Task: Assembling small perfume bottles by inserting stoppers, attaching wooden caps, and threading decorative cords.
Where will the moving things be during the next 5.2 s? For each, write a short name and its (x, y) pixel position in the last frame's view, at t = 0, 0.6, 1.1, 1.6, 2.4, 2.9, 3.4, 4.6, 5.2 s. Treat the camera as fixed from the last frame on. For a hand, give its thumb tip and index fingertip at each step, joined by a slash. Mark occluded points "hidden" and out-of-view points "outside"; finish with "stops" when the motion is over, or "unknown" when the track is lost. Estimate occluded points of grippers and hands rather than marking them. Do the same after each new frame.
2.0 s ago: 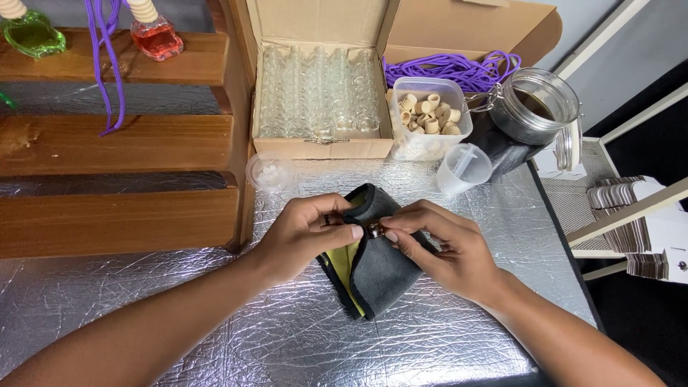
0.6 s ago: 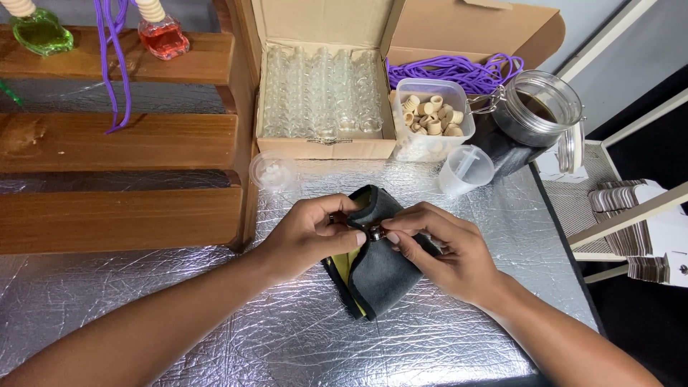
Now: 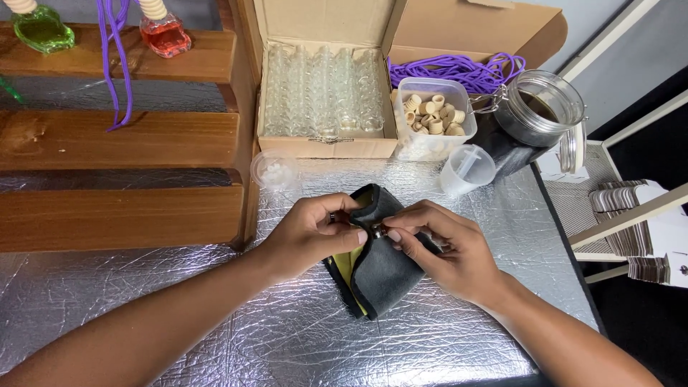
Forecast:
right hand: (394, 232)/(385, 224) (394, 231)/(385, 222) (392, 231)/(384, 223) (392, 231)/(384, 226) (393, 233)/(385, 225) (395, 229)/(391, 209) (394, 228)/(387, 219) (386, 240)/(379, 229) (383, 236)/(374, 228)

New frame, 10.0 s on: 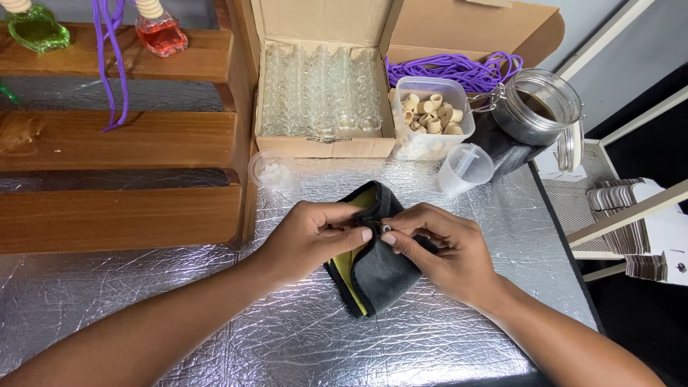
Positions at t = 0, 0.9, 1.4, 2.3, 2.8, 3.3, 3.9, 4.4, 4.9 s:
left hand: (369, 235)/(378, 217) (366, 226)/(378, 213) (368, 225)/(378, 215) (363, 224)/(371, 211) (361, 217)/(368, 215) (362, 221)/(371, 212) (360, 222)/(371, 217) (366, 233)/(372, 216) (366, 218)/(372, 214)
right hand: (388, 236)/(385, 224) (391, 231)/(387, 218) (386, 236)/(381, 227) (396, 232)/(391, 218) (396, 231)/(391, 222) (397, 225)/(398, 215) (392, 231)/(390, 227) (393, 235)/(392, 230) (394, 237)/(395, 237)

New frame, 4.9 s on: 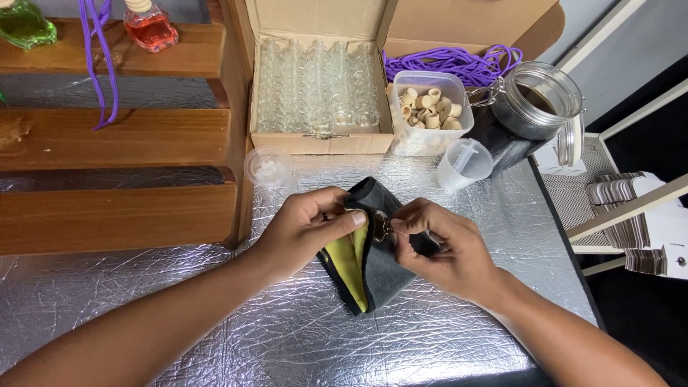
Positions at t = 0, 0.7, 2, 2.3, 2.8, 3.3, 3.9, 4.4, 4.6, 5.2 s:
left hand: (363, 216)/(370, 212) (361, 217)/(368, 217) (366, 236)/(371, 215) (363, 223)/(369, 219) (367, 233)/(375, 216) (361, 226)/(367, 221) (369, 241)/(375, 218) (363, 229)/(367, 230) (363, 229)/(367, 230) (370, 246)/(371, 227)

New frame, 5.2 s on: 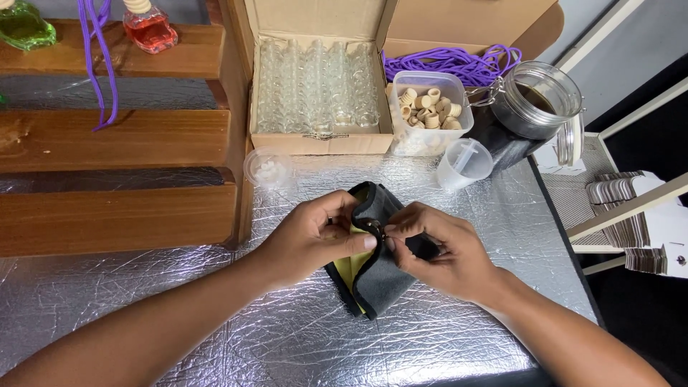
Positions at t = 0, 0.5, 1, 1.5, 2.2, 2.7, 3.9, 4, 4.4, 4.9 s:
left hand: (370, 246)/(371, 227) (368, 234)/(372, 224) (373, 247)/(373, 227) (372, 258)/(373, 226) (370, 245)/(372, 224) (372, 261)/(373, 222) (369, 242)/(371, 214) stops

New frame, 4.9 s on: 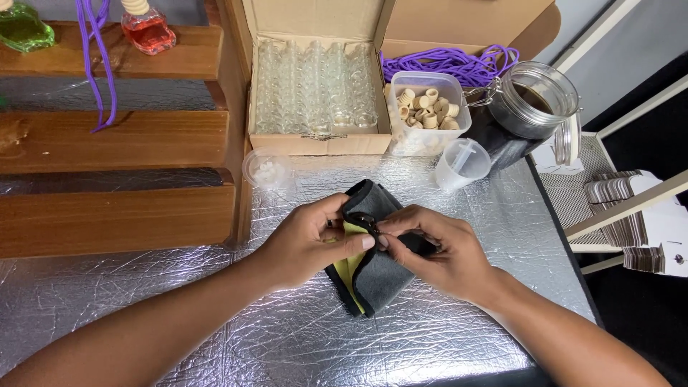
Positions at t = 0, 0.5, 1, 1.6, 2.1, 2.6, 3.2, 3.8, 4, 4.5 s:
left hand: (368, 246)/(373, 221) (368, 242)/(372, 222) (366, 236)/(373, 216) (364, 237)/(372, 218) (367, 248)/(372, 223) (366, 241)/(373, 222) (366, 234)/(372, 224) (362, 230)/(371, 220) (357, 234)/(369, 219) (367, 237)/(372, 223)

